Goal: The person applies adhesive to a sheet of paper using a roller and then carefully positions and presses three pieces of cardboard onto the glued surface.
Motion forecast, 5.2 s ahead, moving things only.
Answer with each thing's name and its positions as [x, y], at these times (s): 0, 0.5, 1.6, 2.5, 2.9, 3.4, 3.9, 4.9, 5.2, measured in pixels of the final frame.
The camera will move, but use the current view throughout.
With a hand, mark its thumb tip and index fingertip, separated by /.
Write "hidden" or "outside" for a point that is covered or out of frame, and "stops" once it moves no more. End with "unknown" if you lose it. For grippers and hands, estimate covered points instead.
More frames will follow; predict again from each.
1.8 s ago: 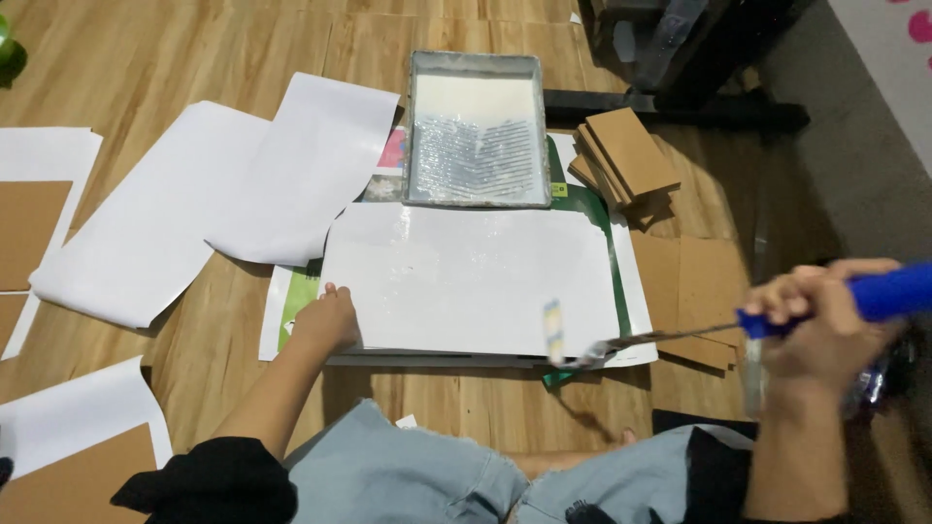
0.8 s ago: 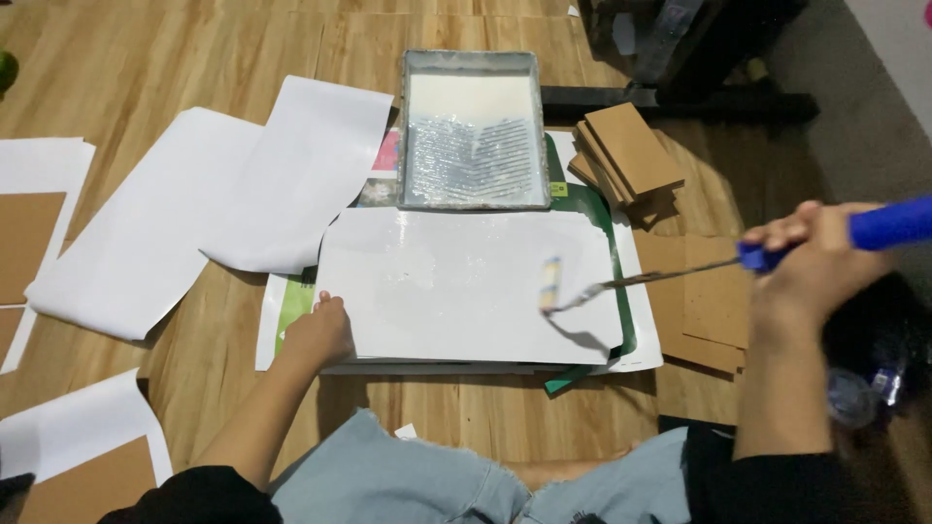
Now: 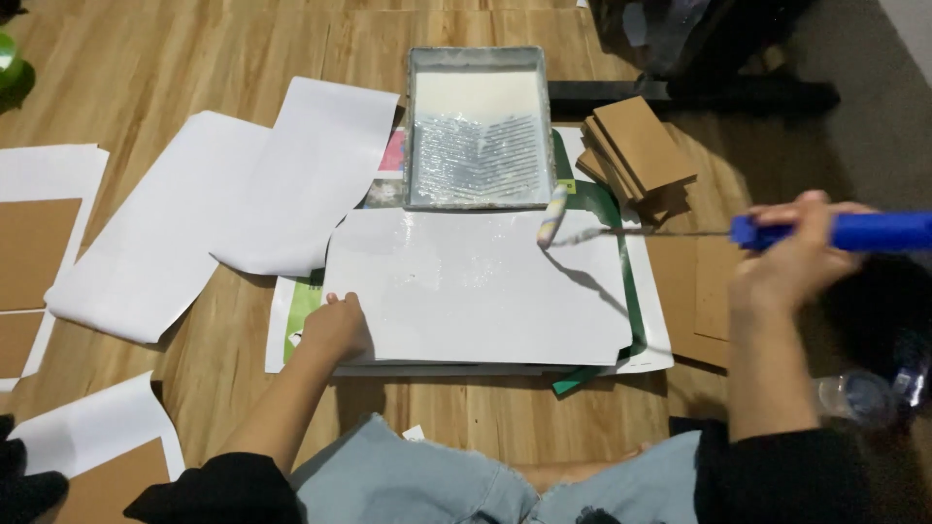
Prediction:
paint roller with blue handle: [731, 233] [727, 297] [574, 323] [448, 311] [506, 261] [392, 245] [411, 213] [432, 272] [461, 297]
left hand: [345, 333]/[349, 316] [355, 350]/[340, 304] [349, 336]/[345, 309] [275, 270]/[271, 267] [247, 281]/[251, 271] [264, 280]/[257, 264] [281, 287]/[277, 269] [217, 300]/[228, 281] [196, 296]/[213, 268]
right hand: [809, 197]/[850, 209] [795, 255]/[835, 266] [609, 288]/[639, 290] [473, 259]/[497, 264] [550, 189]/[571, 208] [423, 186]/[440, 200] [447, 155]/[463, 170] [457, 205]/[475, 213] [491, 238]/[516, 248]

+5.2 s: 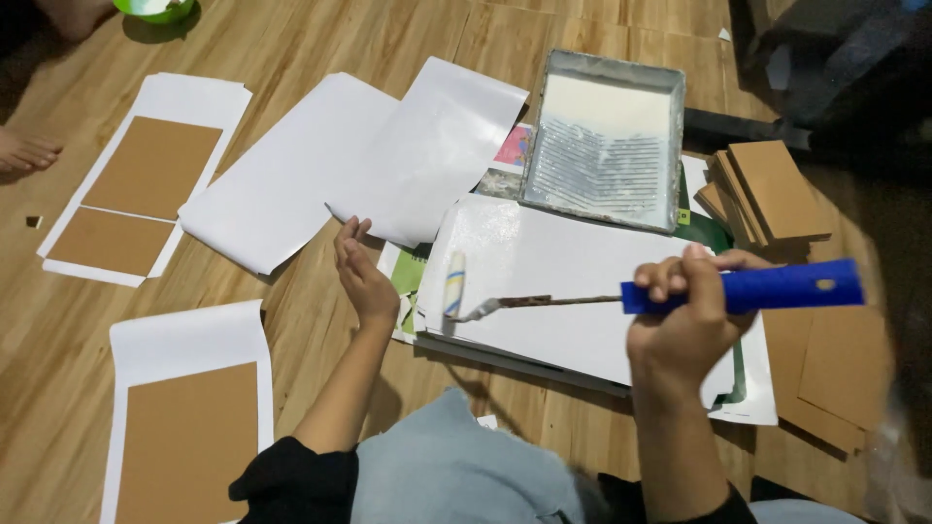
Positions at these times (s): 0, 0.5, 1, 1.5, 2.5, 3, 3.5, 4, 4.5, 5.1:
paint roller with blue handle: [632, 298] [773, 386] [759, 375] [758, 374] outside outside [866, 383] [713, 233] [743, 253] [740, 244]
left hand: [345, 243]/[357, 220] [530, 240]/[534, 200] [509, 232]/[512, 209] [507, 304]/[492, 288] [493, 309]/[481, 293] [478, 303]/[465, 289] [479, 310]/[461, 295] [494, 318]/[507, 289] [492, 314]/[506, 270] [486, 316]/[497, 271]
right hand: [679, 247]/[714, 261] [841, 351]/[874, 373] [818, 336]/[862, 346] [829, 340]/[869, 357] outside outside outside [746, 280]/[768, 263] [842, 316]/[889, 337] [834, 370]/[887, 379]

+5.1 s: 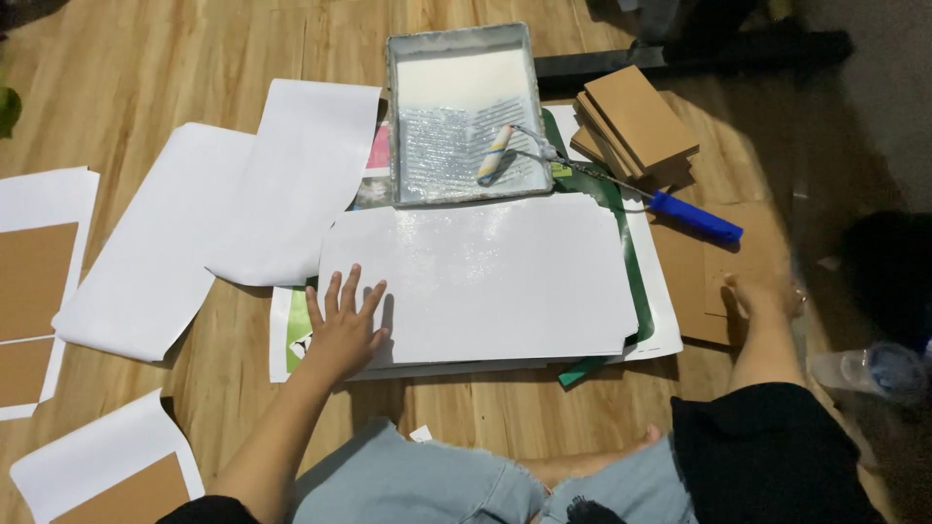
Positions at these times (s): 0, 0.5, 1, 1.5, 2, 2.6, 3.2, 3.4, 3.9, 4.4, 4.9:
speckled brown cardboard piece: [743, 265] [757, 251] [755, 178] [438, 311] [573, 253] [578, 256] [571, 255] [573, 257] [570, 263] stops
left hand: [384, 331]/[382, 284] [381, 329]/[378, 283] [389, 313]/[375, 267] [442, 294]/[456, 275] [511, 289]/[509, 239] [554, 296]/[535, 256] [542, 299]/[544, 267] [513, 285]/[529, 257] [519, 291]/[524, 262] [547, 317]/[548, 283] [549, 321]/[546, 280]
right hand: [729, 276]/[778, 271] [747, 280]/[812, 282] [758, 215]/[780, 203] [553, 303]/[555, 278] [648, 262]/[672, 233] [615, 278]/[630, 236] [609, 278]/[623, 237] [610, 280]/[626, 241] [605, 285]/[620, 244] stops

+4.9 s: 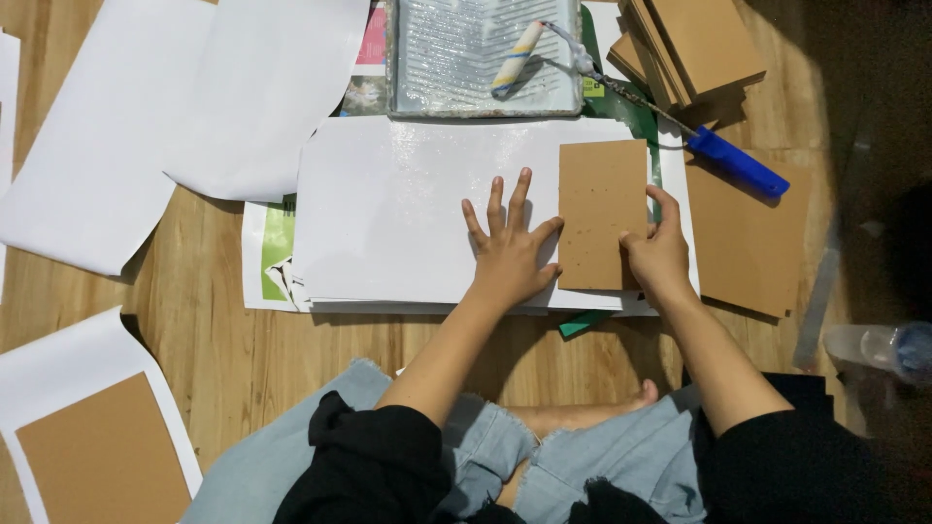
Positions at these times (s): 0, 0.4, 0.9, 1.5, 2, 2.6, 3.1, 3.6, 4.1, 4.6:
left hand: [558, 270]/[560, 225] [559, 271]/[559, 226] [557, 270]/[559, 224] [554, 271]/[557, 223] [557, 272]/[557, 223] [556, 271]/[557, 223] [555, 272]/[557, 223] [554, 273]/[558, 224] [536, 237]/[547, 208] [588, 283]/[584, 241]
right hand: [629, 237]/[652, 191] [624, 234]/[649, 188] [626, 237]/[647, 205] [649, 265]/[645, 271] [642, 278]/[640, 281] [640, 269]/[642, 272] [647, 199]/[652, 170] [639, 195]/[635, 168] stops

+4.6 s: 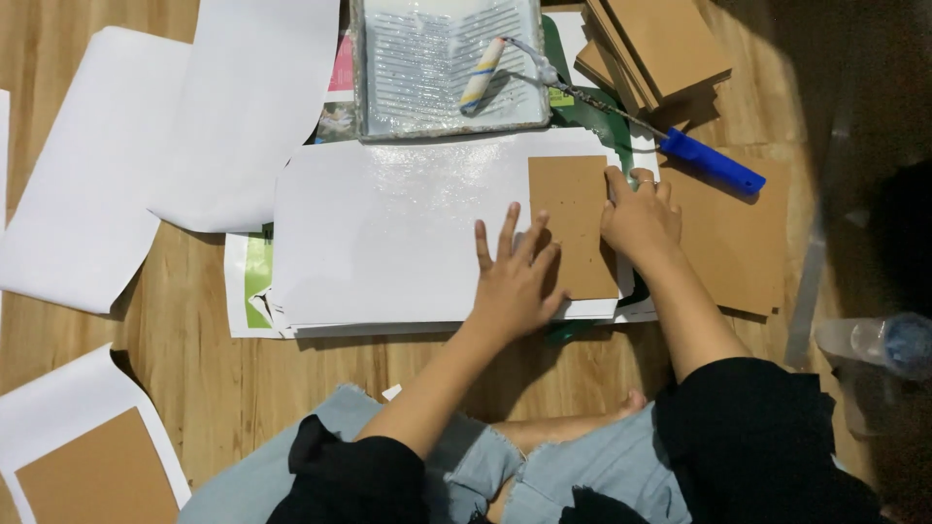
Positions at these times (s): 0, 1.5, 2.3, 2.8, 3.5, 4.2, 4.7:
narrow plain brown cardboard piece: [668, 39] [666, 11] [289, 227] [325, 231] [329, 236] stops
left hand: [564, 293]/[559, 251] [557, 280]/[560, 253] [274, 255]/[228, 211] [305, 265]/[269, 216] [314, 267]/[279, 223] [310, 264]/[280, 223] [314, 261]/[288, 221]
right hand: [611, 202]/[610, 171] [669, 66]/[716, 19] [376, 340]/[379, 331] [396, 304]/[395, 303] [366, 307]/[373, 307] [365, 310]/[366, 303] [366, 307]/[368, 299]

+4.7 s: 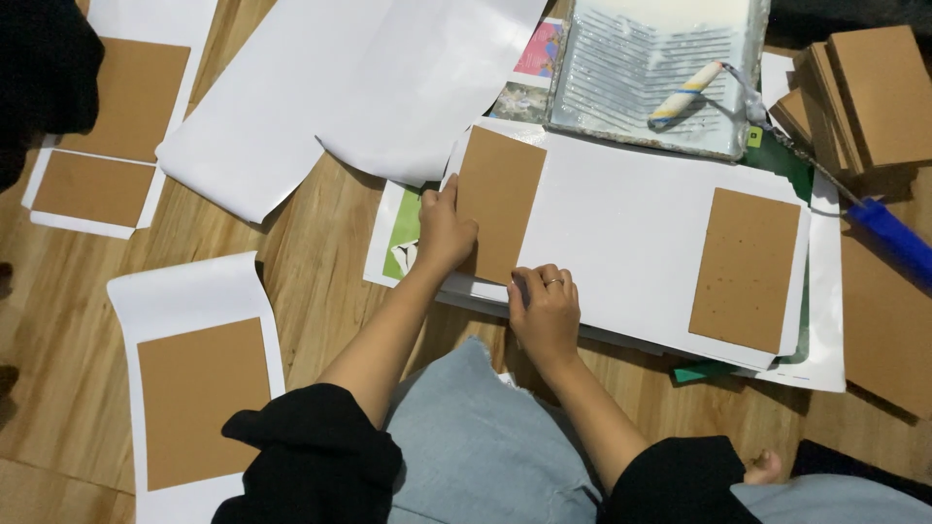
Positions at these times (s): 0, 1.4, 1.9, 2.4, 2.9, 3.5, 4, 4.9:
left hand: [468, 227]/[452, 182] [440, 280]/[431, 265] [439, 280]/[431, 265] [438, 281]/[409, 259] [432, 275]/[424, 270] [431, 271]/[425, 270] [533, 206]/[524, 159] [521, 207]/[523, 159]

